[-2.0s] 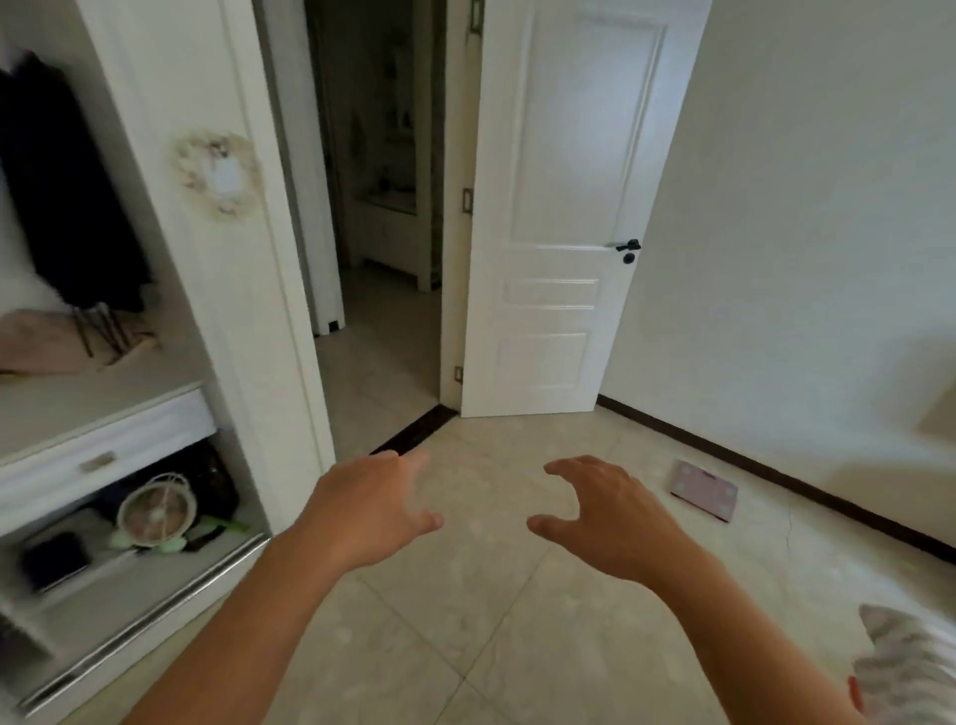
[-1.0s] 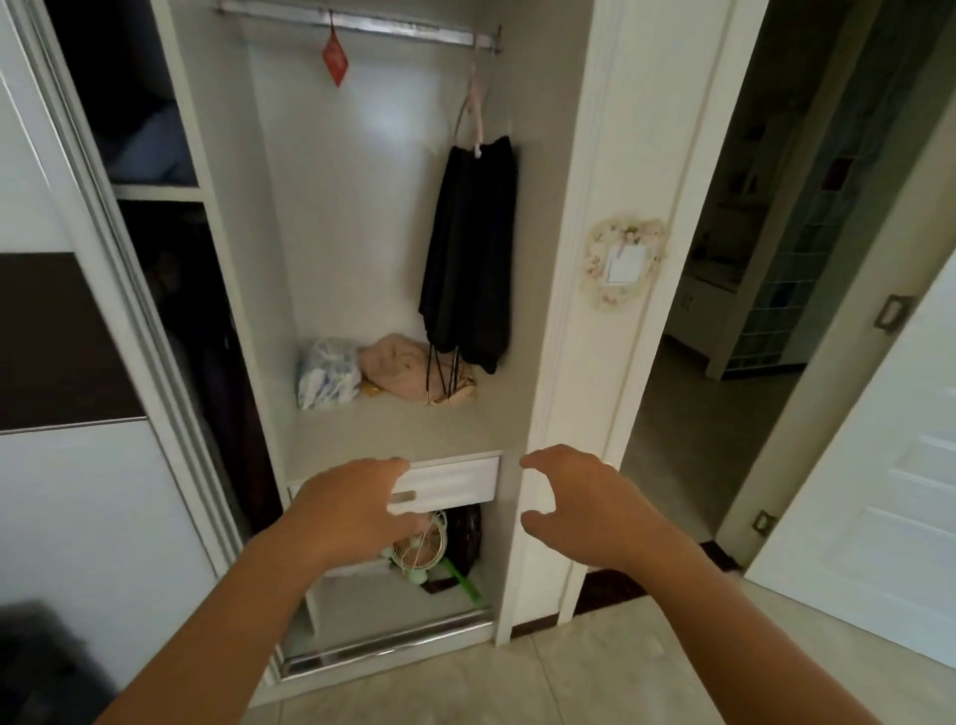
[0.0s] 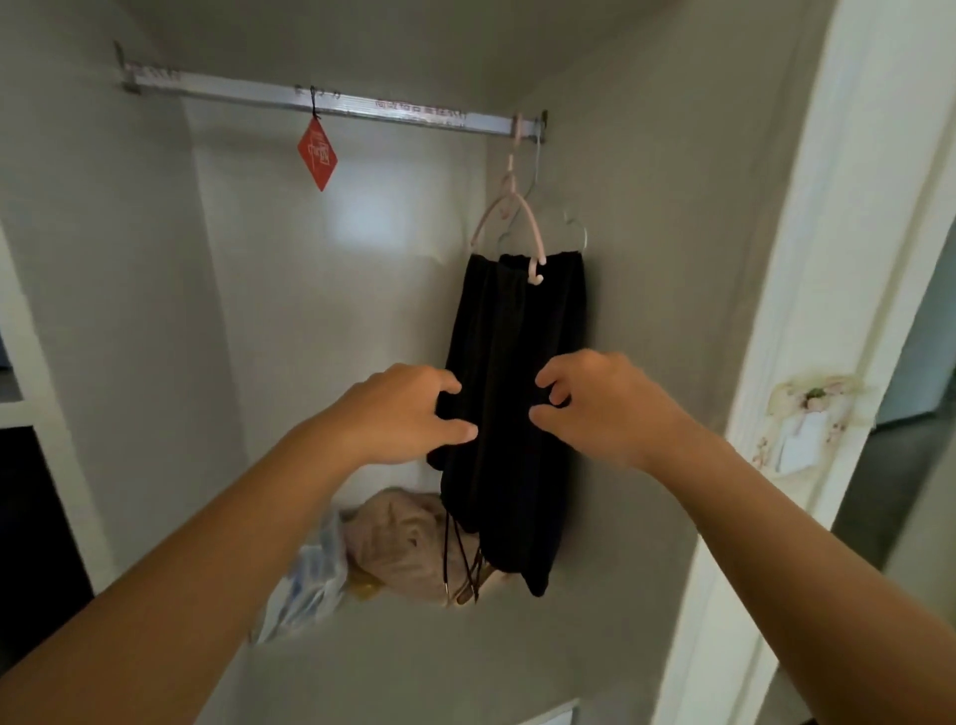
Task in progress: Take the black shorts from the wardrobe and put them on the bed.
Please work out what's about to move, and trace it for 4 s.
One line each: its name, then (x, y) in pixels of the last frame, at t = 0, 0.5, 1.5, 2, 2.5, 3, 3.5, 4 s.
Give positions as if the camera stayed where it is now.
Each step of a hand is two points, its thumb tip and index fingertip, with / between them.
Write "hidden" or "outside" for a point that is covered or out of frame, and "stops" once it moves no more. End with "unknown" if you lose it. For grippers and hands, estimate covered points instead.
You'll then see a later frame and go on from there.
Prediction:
black shorts on pink plastic hanger: (493, 389) (487, 396) (499, 393) (504, 440) (512, 496) (565, 613) outside outside
left hand: (480, 427)/(461, 374) (479, 292)/(459, 263) (451, 265)/(439, 239) (471, 270)/(454, 240) (473, 302)/(465, 252) (496, 329)/(498, 343) (858, 458)/(856, 486) unknown
right hand: (529, 407)/(535, 374) (523, 236)/(523, 219) (546, 194)/(541, 203) (572, 240)/(578, 259) (648, 295)/(650, 308) (761, 398)/(762, 420) outside unknown

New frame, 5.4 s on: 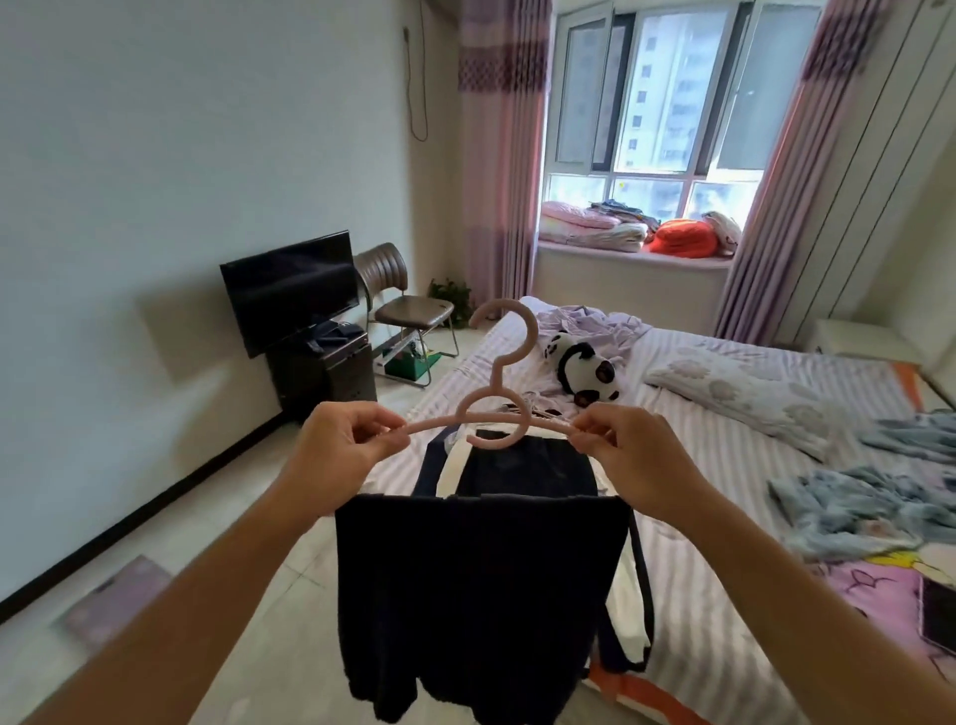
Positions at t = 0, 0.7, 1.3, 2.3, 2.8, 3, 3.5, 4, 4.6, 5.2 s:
black shorts on pink plastic hanger: (478, 602) (522, 535) (523, 494) (530, 523) (527, 542) (511, 541) stops
left hand: (410, 440)/(413, 429) (491, 410)/(491, 407) (498, 373)/(500, 371) (527, 421)/(519, 392) (522, 432)/(514, 404) (522, 434)/(515, 406) (519, 392)/(509, 376) (481, 364)/(466, 339) (433, 394)/(391, 363) (363, 620)/(232, 620)
right hand: (570, 435)/(567, 440) (580, 408)/(580, 413) (568, 376)/(570, 381) (566, 402)/(564, 408) (544, 427)/(561, 409) (549, 430)/(562, 410) (531, 391)/(538, 384) (499, 345)/(502, 326) (461, 367)/(446, 337) (386, 531)/(320, 484)

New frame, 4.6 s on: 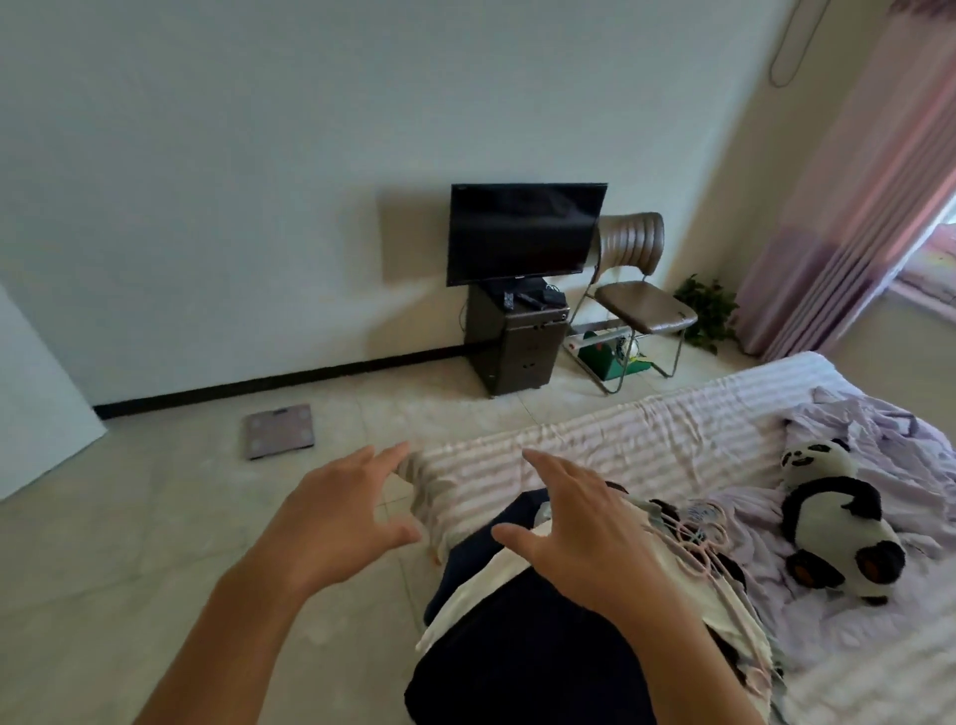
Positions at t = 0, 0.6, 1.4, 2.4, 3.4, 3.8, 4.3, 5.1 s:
left hand: (427, 524)/(410, 426) outside unknown
right hand: (492, 516)/(521, 434) outside unknown

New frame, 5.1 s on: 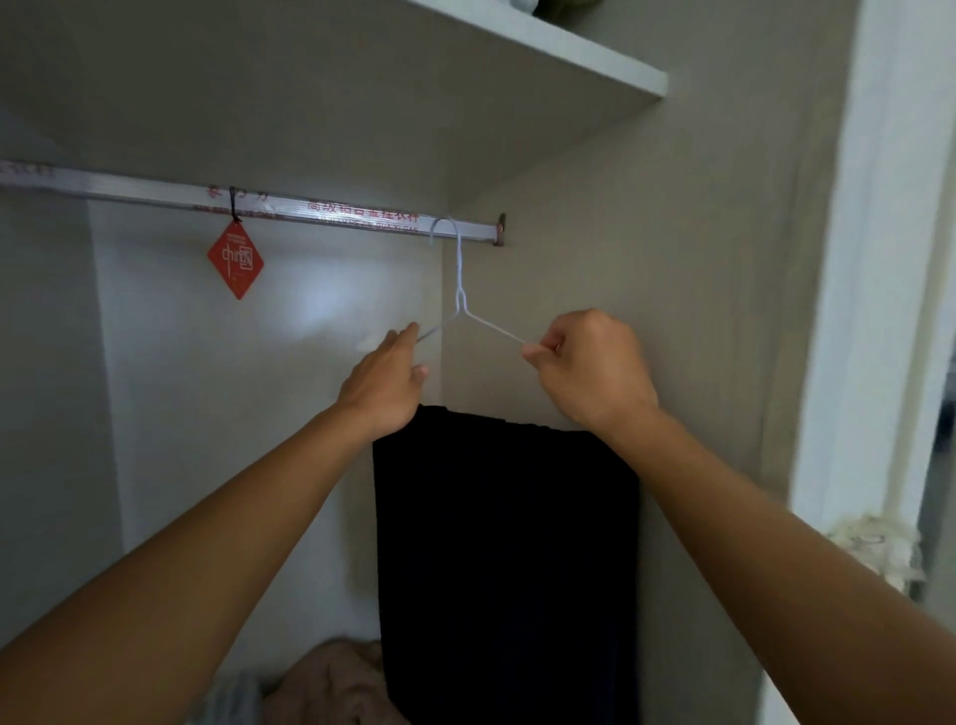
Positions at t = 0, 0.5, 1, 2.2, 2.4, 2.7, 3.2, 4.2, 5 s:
black shorts on wire hanger: (508, 568) outside outside hidden hidden hidden hidden hidden hidden
left hand: (424, 360)/(412, 320) (422, 408)/(441, 430) (951, 680)/outside unknown
right hand: (528, 343)/(546, 360) (661, 447)/(677, 473) unknown

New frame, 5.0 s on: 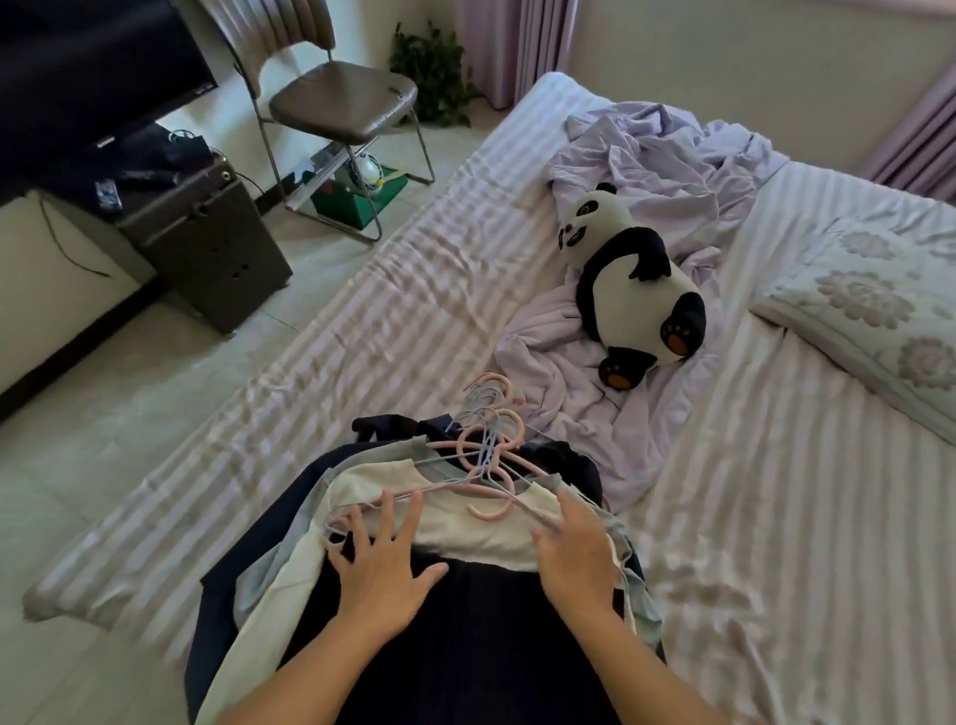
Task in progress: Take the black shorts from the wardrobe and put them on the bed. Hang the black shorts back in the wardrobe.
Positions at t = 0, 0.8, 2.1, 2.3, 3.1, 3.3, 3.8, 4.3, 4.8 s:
black shorts on wire hanger: (471, 643) outside stops
left hand: (449, 558)/(415, 485) (252, 664)/(233, 558) unknown
right hand: (531, 526)/(547, 495) (412, 634)/(432, 524) unknown

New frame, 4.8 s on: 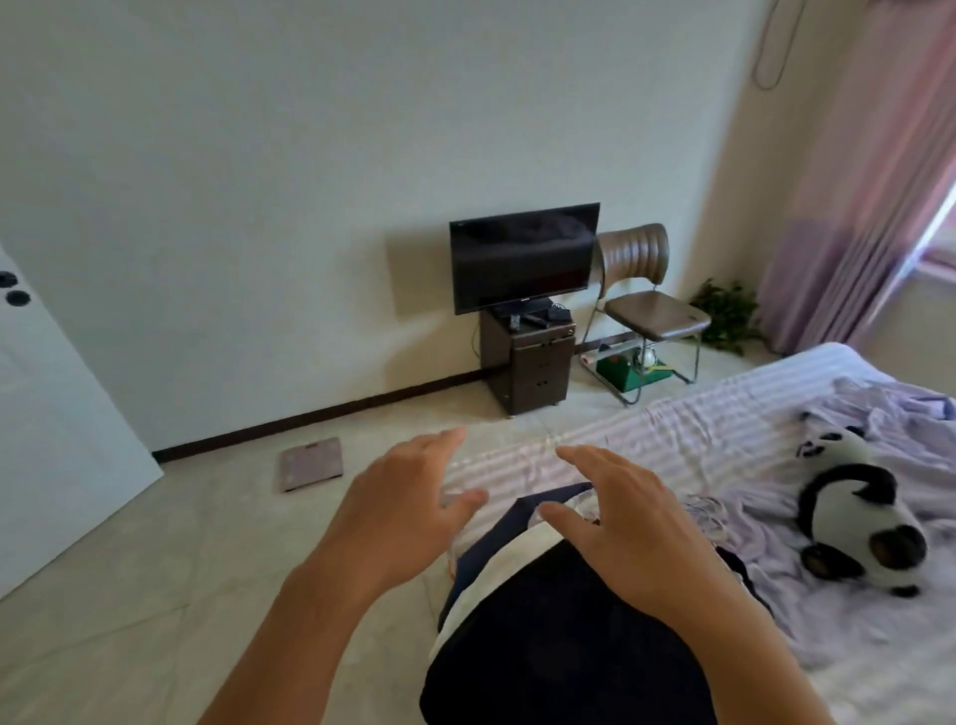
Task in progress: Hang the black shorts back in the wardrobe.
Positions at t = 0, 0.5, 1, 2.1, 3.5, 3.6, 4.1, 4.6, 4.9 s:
black shorts on wire hanger: (560, 643) (560, 643) (627, 628) (624, 612) outside outside outside hidden hidden
left hand: (492, 476)/(470, 408) (643, 480)/(635, 449) (630, 508)/(626, 491) (594, 501)/(597, 499) unknown
right hand: (538, 495)/(552, 430) (702, 509)/(711, 478) (730, 586)/(734, 567) (734, 566)/(726, 569) outside outside unknown

